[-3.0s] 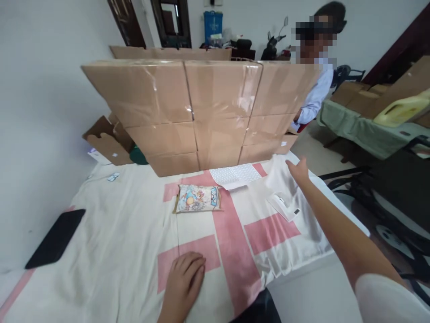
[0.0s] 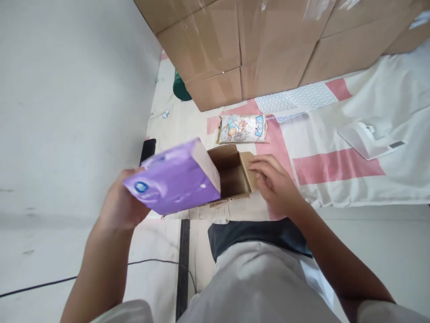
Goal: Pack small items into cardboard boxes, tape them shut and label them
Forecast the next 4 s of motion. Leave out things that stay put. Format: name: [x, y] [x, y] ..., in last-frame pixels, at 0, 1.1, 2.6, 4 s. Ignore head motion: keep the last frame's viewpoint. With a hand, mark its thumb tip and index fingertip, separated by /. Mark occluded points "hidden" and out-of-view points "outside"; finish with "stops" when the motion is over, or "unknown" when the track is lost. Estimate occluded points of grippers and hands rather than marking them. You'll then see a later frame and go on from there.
cardboard box with torn flap: [222, 178] [204, 185] [241, 169] [237, 160]
purple tissue pack: [175, 178] [229, 186] [258, 163] hidden
left hand: [144, 164]/[150, 171] [197, 175]/[205, 169] unknown
right hand: [260, 174]/[247, 171] [270, 184]/[265, 164] [293, 172]/[295, 152] [379, 144]/[391, 142]

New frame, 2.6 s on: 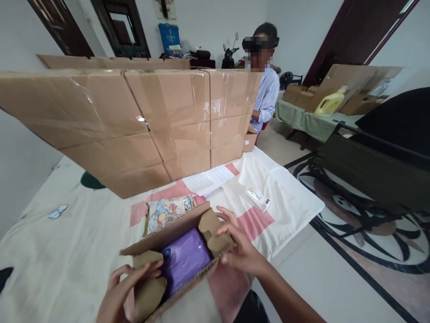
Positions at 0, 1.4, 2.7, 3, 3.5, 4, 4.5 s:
cardboard box with torn flap: [176, 262] [172, 249] [169, 254] stops
right hand: [216, 257]/[214, 233] [260, 201]/[264, 199] [258, 198]/[267, 201] [261, 198]/[267, 200] [265, 202]/[268, 202] [268, 196]/[271, 196] [265, 195]/[270, 197]

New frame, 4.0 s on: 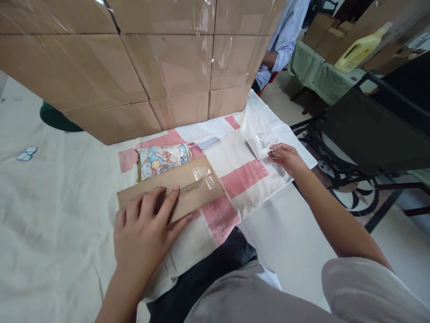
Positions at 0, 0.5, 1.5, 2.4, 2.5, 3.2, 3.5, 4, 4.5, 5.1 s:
white tape backing sheet: [259, 146] [259, 154] stops
strip of clear tape: hidden hidden hidden hidden hidden [243, 225] [220, 239] [195, 233] [165, 211] [165, 199]
left hand: [185, 210]/[174, 189] [186, 210]/[173, 190] [183, 211]/[174, 184] [184, 213]/[176, 187] [184, 212]/[176, 186] [204, 237]/[198, 222] [213, 241]/[213, 240] [188, 237]/[195, 244] [167, 206]/[155, 217] [166, 193]/[162, 179]
right hand: [271, 149]/[273, 151] [268, 149]/[271, 152] [268, 155]/[275, 163] [267, 161]/[272, 163] [266, 162]/[272, 163] [245, 225]/[235, 215] [222, 256]/[208, 250] [218, 180]/[207, 160] [200, 179]/[186, 165] [200, 179]/[187, 166]

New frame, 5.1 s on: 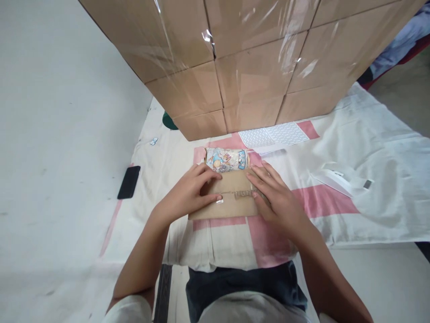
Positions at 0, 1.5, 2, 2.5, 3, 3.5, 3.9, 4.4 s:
cardboard box with torn flap: [225, 194] [234, 195] stops
strip of clear tape: [220, 199] [218, 198] [219, 203] [216, 204] [210, 201] [206, 202] [202, 203] hidden
left hand: [222, 195]/[220, 181] [217, 205]/[218, 193] [218, 200]/[217, 202] [212, 202]/[212, 204] [206, 201]/[207, 205] [204, 197]/[202, 202] [201, 206]/[199, 208] [200, 200]/[203, 192]
right hand: [254, 192]/[244, 175] [267, 187]/[256, 170] [270, 188]/[255, 171] stops

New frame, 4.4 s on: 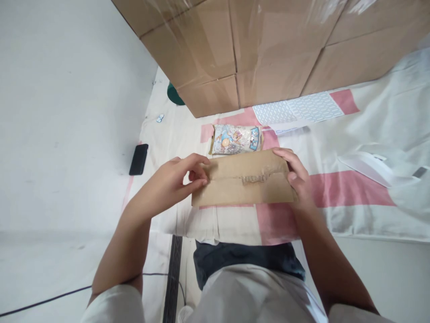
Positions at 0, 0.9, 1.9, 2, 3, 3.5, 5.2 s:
cardboard box with torn flap: [242, 179] [241, 178] [239, 179] [239, 180] [237, 179] [237, 180] [195, 172]
partly used sheet of blue-edged labels: [288, 131] [288, 131] [288, 131] [288, 131] [288, 131] [321, 94] [281, 124]
left hand: [204, 179]/[209, 171] [204, 179]/[208, 163] [211, 174]/[207, 162] [210, 173]/[208, 162] [207, 177]/[206, 159] [208, 177]/[204, 159] unknown
right hand: [290, 172]/[272, 153] [287, 173]/[271, 154] [286, 174]/[270, 154] [286, 174]/[270, 154] [290, 133]/[290, 124] [329, 117]/[331, 109] [275, 144]/[304, 118]

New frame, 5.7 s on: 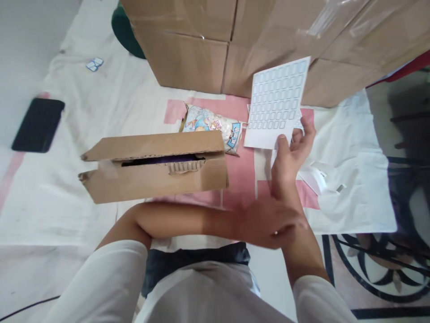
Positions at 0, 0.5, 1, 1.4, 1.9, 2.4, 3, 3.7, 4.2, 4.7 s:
cardboard box with torn flap: [158, 166] [158, 166] [158, 166] [158, 166] [158, 166] [158, 166] [158, 166] [143, 158] [135, 165] [145, 167]
purple tissue pack: [161, 160] [161, 160] [161, 160] [161, 160] [161, 160] [161, 160] [161, 160] [159, 161] [144, 167] [151, 174]
partly used sheet of blue-edged labels: [276, 104] [273, 132] [271, 139] [270, 146] [269, 140] [271, 149] stops
small label sticker: hidden hidden hidden [278, 157] [270, 155] [236, 201] [223, 211] [209, 174] [200, 191] hidden
left hand: [295, 230]/[299, 232] [286, 159]/[284, 144] [286, 160]/[286, 157] [278, 156]/[277, 161] [272, 154]/[271, 159] [232, 202]/[235, 208] [218, 212]/[217, 211] [108, 187]/[109, 202] [115, 187]/[108, 195] unknown
right hand: [283, 135]/[302, 113] [293, 155]/[305, 134] [298, 158]/[309, 138] [298, 154]/[306, 133] [305, 136]/[316, 125] [233, 209]/[234, 201] [231, 209]/[241, 209] [216, 181]/[210, 180] [207, 206]/[205, 200] [196, 200]/[199, 162]

